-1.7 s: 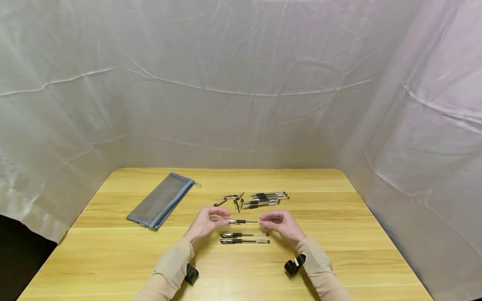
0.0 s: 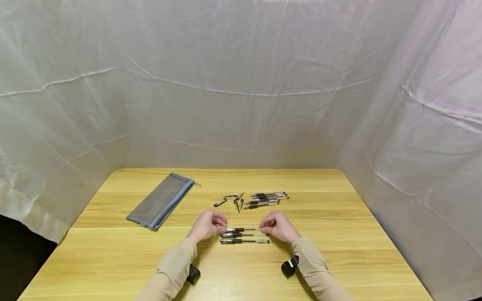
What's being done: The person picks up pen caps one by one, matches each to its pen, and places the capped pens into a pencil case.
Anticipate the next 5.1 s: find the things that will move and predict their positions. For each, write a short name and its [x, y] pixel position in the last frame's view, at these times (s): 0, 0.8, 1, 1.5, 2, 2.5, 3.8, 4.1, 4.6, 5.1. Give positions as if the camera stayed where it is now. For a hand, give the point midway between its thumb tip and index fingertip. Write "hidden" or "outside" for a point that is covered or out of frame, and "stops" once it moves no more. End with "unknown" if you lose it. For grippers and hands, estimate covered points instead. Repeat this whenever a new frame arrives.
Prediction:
black gel pen: [261, 205] [261, 205] [261, 206] [262, 206] [263, 206] [263, 207] [265, 212] [267, 214] stops
left hand: [229, 226] [227, 223] [227, 223] [227, 223] [227, 223] [227, 223] [228, 222] [230, 213] [236, 206] [234, 206]
right hand: [262, 229] [267, 205] [267, 205] [267, 206] [266, 207] [267, 208] [270, 213] [272, 214] stops

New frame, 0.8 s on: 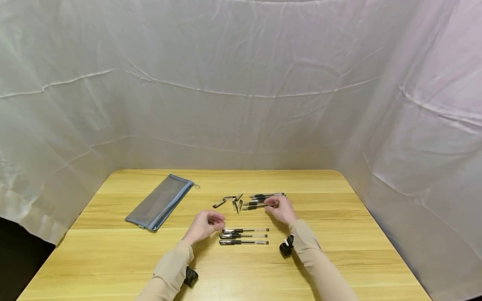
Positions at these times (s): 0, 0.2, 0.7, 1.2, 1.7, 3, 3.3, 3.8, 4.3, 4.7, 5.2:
black gel pen: [261, 207] [260, 206] [261, 207] [262, 207] [262, 208] [264, 213] stops
left hand: [226, 224] [226, 224] [226, 224] [226, 224] [226, 224] [227, 223] [229, 213] [235, 207] [233, 207] [231, 212] [228, 217]
right hand: [266, 206] [266, 205] [266, 207] [265, 208] [266, 209] [269, 213] stops

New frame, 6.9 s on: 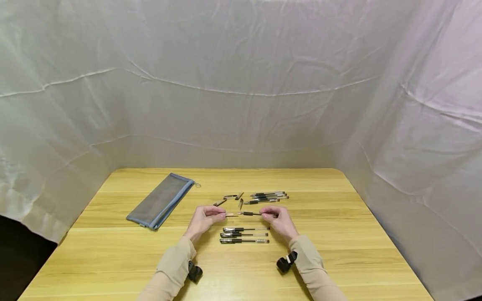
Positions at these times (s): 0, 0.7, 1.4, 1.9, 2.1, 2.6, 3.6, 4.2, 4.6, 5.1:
black gel pen: [259, 214] [257, 215] [255, 216] [254, 217] [253, 217] [253, 219] [254, 218] [249, 221] stops
left hand: [227, 214] [228, 214] [231, 215] [231, 217] [231, 217] [232, 217] [234, 218] [229, 222] stops

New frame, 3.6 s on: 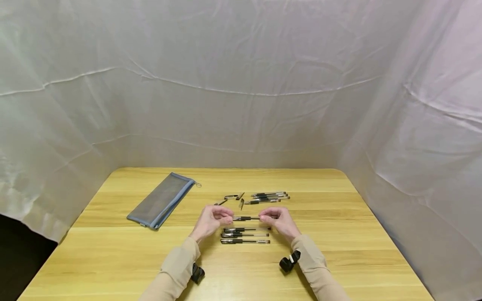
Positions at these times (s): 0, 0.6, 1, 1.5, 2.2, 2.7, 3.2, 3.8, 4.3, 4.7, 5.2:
right hand: [261, 217] [262, 221] [262, 223] [261, 223] [261, 223] [266, 209] [265, 202] [264, 202] [265, 203] [268, 207] [270, 207]

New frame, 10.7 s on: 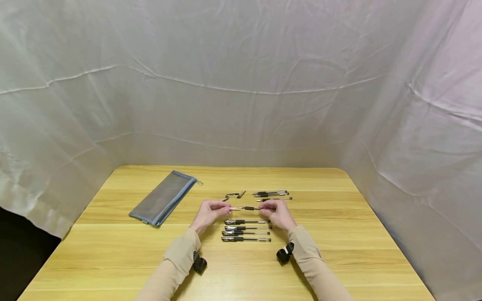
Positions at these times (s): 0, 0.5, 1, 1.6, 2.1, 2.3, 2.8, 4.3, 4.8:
black gel pen: [259, 209] [260, 208] [258, 209] [255, 211] [255, 211] [255, 210] [249, 210] [248, 215] [248, 215]
right hand: [260, 210] [261, 209] [260, 210] [257, 210] [258, 210] [257, 210] [263, 212] [274, 206] [280, 197]

